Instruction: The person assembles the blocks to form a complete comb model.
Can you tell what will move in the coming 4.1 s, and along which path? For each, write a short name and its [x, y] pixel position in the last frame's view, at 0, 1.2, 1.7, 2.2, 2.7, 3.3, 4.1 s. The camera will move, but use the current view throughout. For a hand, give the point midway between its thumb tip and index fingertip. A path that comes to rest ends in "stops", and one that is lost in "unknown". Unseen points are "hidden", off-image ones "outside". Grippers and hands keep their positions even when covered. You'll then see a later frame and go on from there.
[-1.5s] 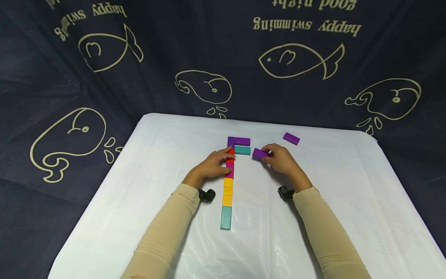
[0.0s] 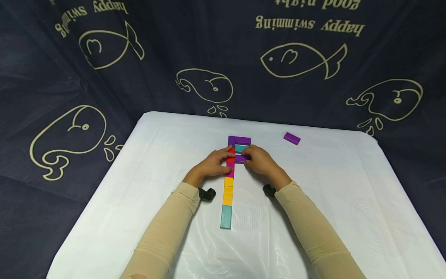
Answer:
right hand: [244, 159] [252, 153] [291, 140] [297, 138] [296, 138] [295, 139] [290, 144]

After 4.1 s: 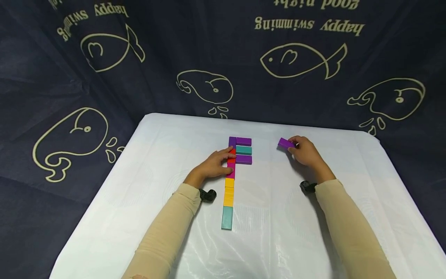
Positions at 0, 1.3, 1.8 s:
purple rectangular block: [286, 144] [249, 163] [243, 168]
right hand: [291, 144] [252, 164] [246, 169]

